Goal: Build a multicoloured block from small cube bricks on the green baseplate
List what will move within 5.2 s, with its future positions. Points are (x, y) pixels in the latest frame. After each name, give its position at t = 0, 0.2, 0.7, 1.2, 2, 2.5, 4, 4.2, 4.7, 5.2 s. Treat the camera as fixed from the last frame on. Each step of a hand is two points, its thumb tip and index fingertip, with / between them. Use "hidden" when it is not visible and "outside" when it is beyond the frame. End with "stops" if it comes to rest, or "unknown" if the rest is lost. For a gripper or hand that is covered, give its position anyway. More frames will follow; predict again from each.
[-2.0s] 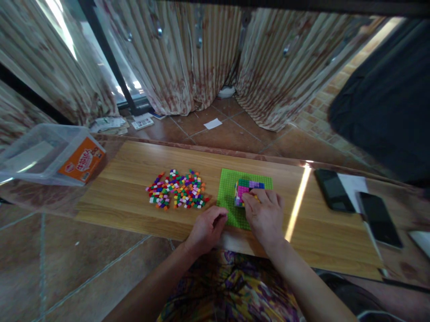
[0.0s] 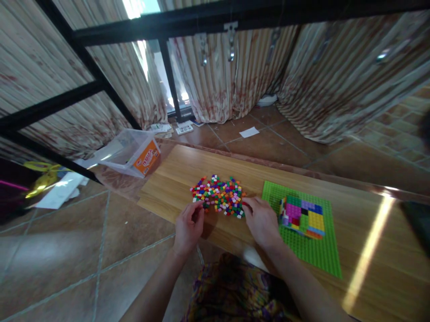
magenta cube brick: hidden hidden hidden hidden (258, 227) (311, 223) (299, 215) hidden hidden hidden
left hand: (202, 209)/(203, 203) (187, 195)/(188, 190) (200, 186)/(204, 186) (202, 184)/(206, 186) (255, 226)/(252, 226) (219, 189)/(220, 192) (284, 225)/(291, 215) (285, 225)/(291, 215) (286, 229)/(291, 216) (218, 198)/(222, 197)
right hand: (246, 205)/(241, 203) (250, 206)/(246, 200) (256, 218)/(249, 214) (257, 220)/(250, 217) (265, 226)/(260, 229) (314, 225)/(314, 222) (307, 221)/(300, 207) (305, 223)/(295, 208) (303, 221)/(295, 207) (305, 229)/(304, 219)

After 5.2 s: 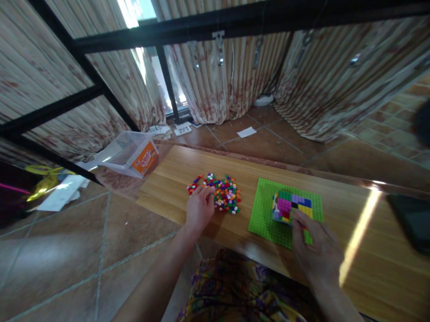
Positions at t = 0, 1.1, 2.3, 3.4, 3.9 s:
magenta cube brick: hidden (245, 213) (246, 215) hidden (297, 204)
left hand: (214, 196)/(218, 194) (240, 214)/(241, 213) (251, 214)/(249, 219) (278, 222)/(279, 207) (277, 223)/(280, 208)
right hand: (294, 222)/(293, 212) (246, 220)/(244, 213) (250, 219)/(244, 215) (291, 208)/(286, 213) (300, 207)/(297, 208)

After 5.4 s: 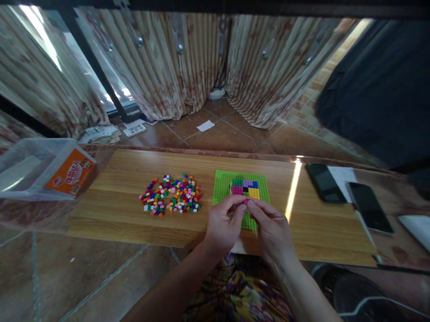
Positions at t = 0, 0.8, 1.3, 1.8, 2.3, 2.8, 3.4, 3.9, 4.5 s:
magenta cube brick: (245, 202) (242, 192) (242, 192) (241, 193) hidden hidden hidden hidden hidden
left hand: (245, 206)/(250, 201) (242, 196)/(244, 199) (242, 194)/(241, 199) (240, 191)/(240, 194) (237, 193)/(241, 192) (204, 207)/(206, 199) (176, 200)/(177, 196) (180, 201)/(180, 199) (182, 198)/(182, 201)
right hand: (248, 204)/(247, 199) (267, 206)/(262, 203) (267, 206)/(263, 204) (261, 205)/(255, 200) (246, 201)/(241, 192) (244, 209)/(243, 198) (236, 222)/(232, 216) (235, 224)/(230, 219) (241, 223)/(235, 218)

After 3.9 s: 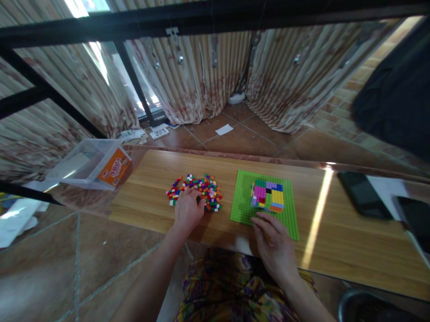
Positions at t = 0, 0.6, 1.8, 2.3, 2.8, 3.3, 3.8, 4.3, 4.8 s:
orange cube brick: hidden hidden hidden hidden hidden hidden hidden (227, 203) (254, 215)
left hand: (201, 199)/(201, 197) (203, 196)/(203, 198) (264, 197)/(265, 200) (261, 196)/(264, 202) (236, 200)/(242, 196) (193, 221)/(197, 215) (196, 218)/(199, 212) (215, 213)/(218, 206) (252, 215)/(259, 215)
right hand: (256, 226)/(251, 220) (262, 226)/(256, 220) (288, 215)/(279, 208) (270, 210)/(263, 198) (273, 227)/(266, 216) (231, 222)/(227, 220) (219, 201)/(215, 201) (228, 205)/(225, 203) (256, 213)/(249, 210)

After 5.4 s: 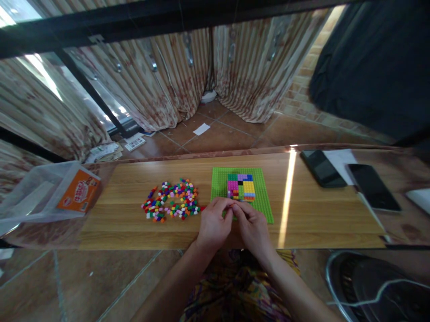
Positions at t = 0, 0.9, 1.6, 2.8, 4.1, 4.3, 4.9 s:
orange cube brick: (230, 207) (233, 192) (233, 191) hidden hidden hidden hidden
left hand: (230, 208)/(238, 206) (230, 192)/(234, 192) (230, 193)/(233, 193) (177, 217)/(179, 212) (177, 212)/(179, 211) (175, 215)/(178, 211) (188, 216)/(192, 214)
right hand: (234, 206)/(226, 202) (254, 204)/(249, 201) (239, 200)/(233, 192) (227, 237)/(222, 232) stops

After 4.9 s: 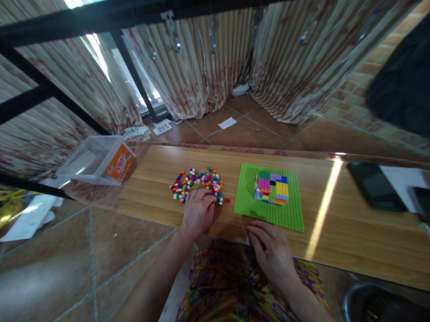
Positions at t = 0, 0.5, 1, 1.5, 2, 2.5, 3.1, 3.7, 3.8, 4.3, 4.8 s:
orange cube brick: hidden (237, 198) (259, 188) (259, 187) (259, 186) (261, 186) hidden hidden hidden hidden hidden
orange cube brick: hidden hidden hidden hidden hidden hidden hidden (221, 184) (221, 187) (257, 198) (271, 190)
left hand: (212, 203)/(215, 202) (235, 198)/(237, 200) (257, 189)/(259, 191) (258, 188)/(259, 191) (257, 186)/(260, 188) (258, 185)/(261, 188) (235, 192)/(239, 197) (212, 195)/(214, 196) (217, 194)/(218, 193) (257, 200)/(258, 199) (266, 194)/(269, 196)
right hand: (252, 234)/(247, 229) (261, 222)/(255, 215) (284, 216)/(276, 211) (282, 213)/(275, 208) (285, 209)/(278, 203) (280, 198)/(276, 192) (253, 191)/(247, 187) (223, 183)/(220, 186) (225, 186)/(221, 187) (261, 202)/(254, 197) (288, 208)/(282, 204)

